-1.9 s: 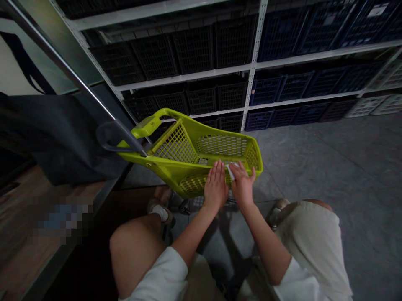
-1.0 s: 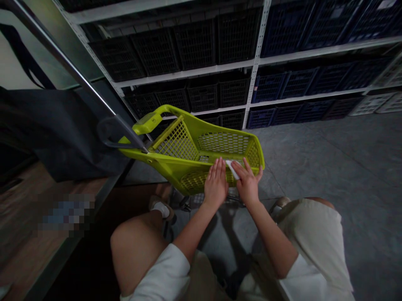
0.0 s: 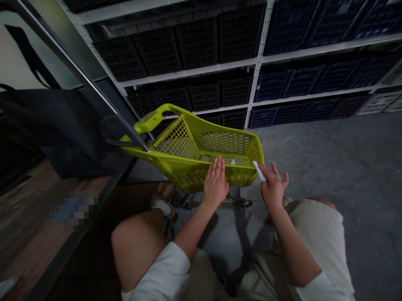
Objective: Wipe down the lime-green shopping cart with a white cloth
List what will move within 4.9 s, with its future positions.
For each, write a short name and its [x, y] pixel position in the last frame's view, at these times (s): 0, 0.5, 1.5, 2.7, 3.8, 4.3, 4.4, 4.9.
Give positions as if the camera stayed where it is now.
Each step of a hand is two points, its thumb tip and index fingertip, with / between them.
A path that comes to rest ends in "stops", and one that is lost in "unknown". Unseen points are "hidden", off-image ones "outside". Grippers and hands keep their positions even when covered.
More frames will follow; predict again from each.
white cloth: [259, 171] [247, 170] [235, 169] [228, 170] [235, 170] [259, 173] [246, 172] [249, 172]
right hand: [263, 180]/[256, 165] [256, 180]/[247, 164] [241, 176]/[234, 163] [235, 175]/[224, 162] [245, 181]/[233, 164] [264, 184]/[259, 165] [250, 181]/[243, 163] [257, 183]/[247, 164]

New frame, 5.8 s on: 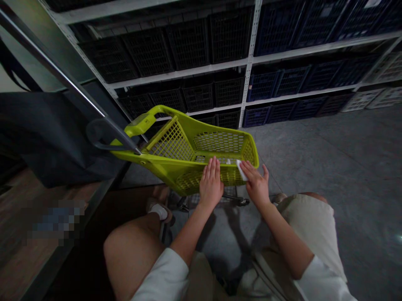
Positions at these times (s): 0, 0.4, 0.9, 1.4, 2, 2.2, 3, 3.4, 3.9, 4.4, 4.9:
white cloth: [241, 170] [244, 170] [241, 170] [226, 171] [253, 171] [223, 173] [223, 173] [251, 170] [223, 173] [250, 169] [242, 169]
right hand: [250, 181]/[240, 164] [247, 178]/[240, 163] [250, 181]/[240, 165] [233, 177]/[224, 163] [256, 181]/[250, 165] [228, 178]/[218, 164] [230, 177]/[220, 163] [258, 180]/[248, 164] [228, 176]/[218, 163] [254, 178]/[247, 164] [250, 179]/[240, 164]

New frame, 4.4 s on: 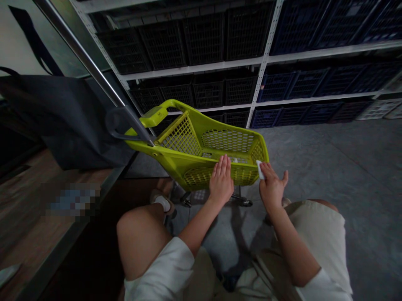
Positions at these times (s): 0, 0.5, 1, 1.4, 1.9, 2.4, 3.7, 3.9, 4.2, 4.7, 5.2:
white cloth: [260, 170] [252, 169] [232, 170] [262, 171] [234, 168] [251, 170] [266, 173] [236, 169] [247, 171] [231, 171] [261, 171]
right hand: [264, 179]/[257, 164] [259, 180]/[250, 164] [239, 175]/[230, 161] [267, 182]/[260, 166] [241, 177]/[231, 161] [254, 178]/[248, 163] [269, 182]/[263, 166] [243, 177]/[235, 163] [255, 182]/[246, 165] [237, 176]/[229, 161] [263, 180]/[257, 164]

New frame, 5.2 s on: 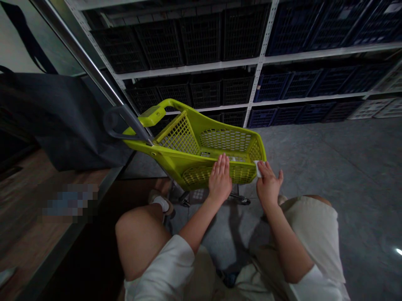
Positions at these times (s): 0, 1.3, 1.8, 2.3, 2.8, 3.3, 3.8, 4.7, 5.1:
white cloth: [258, 169] [261, 168] [251, 168] [230, 169] [239, 165] [259, 169] [241, 167] [239, 166] [257, 169]
right hand: [261, 177]/[255, 162] [264, 177]/[257, 162] [258, 178]/[250, 162] [235, 174]/[226, 159] [244, 173]/[237, 160] [262, 178]/[255, 163] [249, 178]/[240, 162] [242, 174]/[235, 160] [263, 178]/[253, 163]

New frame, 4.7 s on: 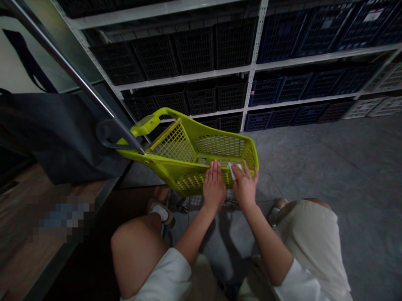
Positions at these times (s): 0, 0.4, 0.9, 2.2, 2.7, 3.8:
lime-green shopping cart: [193, 156] [194, 155] [199, 157] [215, 147] [213, 147] [211, 147]
white cloth: [234, 171] [253, 174] [258, 182] [225, 185] [252, 176] [219, 185]
left hand: [220, 181]/[219, 163] [219, 182]/[220, 163] [221, 183]/[222, 164] [207, 203]/[212, 180] [209, 204]/[213, 181] [207, 202]/[209, 179]
right hand: [238, 180]/[230, 166] [259, 183]/[248, 168] [263, 191]/[255, 175] [235, 197]/[224, 181] [258, 189]/[249, 172] [232, 196]/[218, 182]

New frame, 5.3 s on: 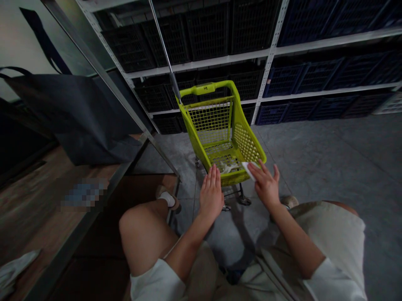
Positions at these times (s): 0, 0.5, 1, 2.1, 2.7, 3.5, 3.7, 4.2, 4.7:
white cloth: [249, 170] [226, 173] [250, 169] [233, 172] [223, 174] [233, 172] [259, 163] [230, 173] [223, 176]
right hand: [259, 180]/[248, 165] [231, 187]/[219, 172] [253, 179]/[245, 165] [244, 185]/[233, 170] [232, 188]/[221, 173] [245, 183]/[233, 168] [264, 175]/[256, 160] [244, 182]/[231, 169] [231, 183]/[220, 169]

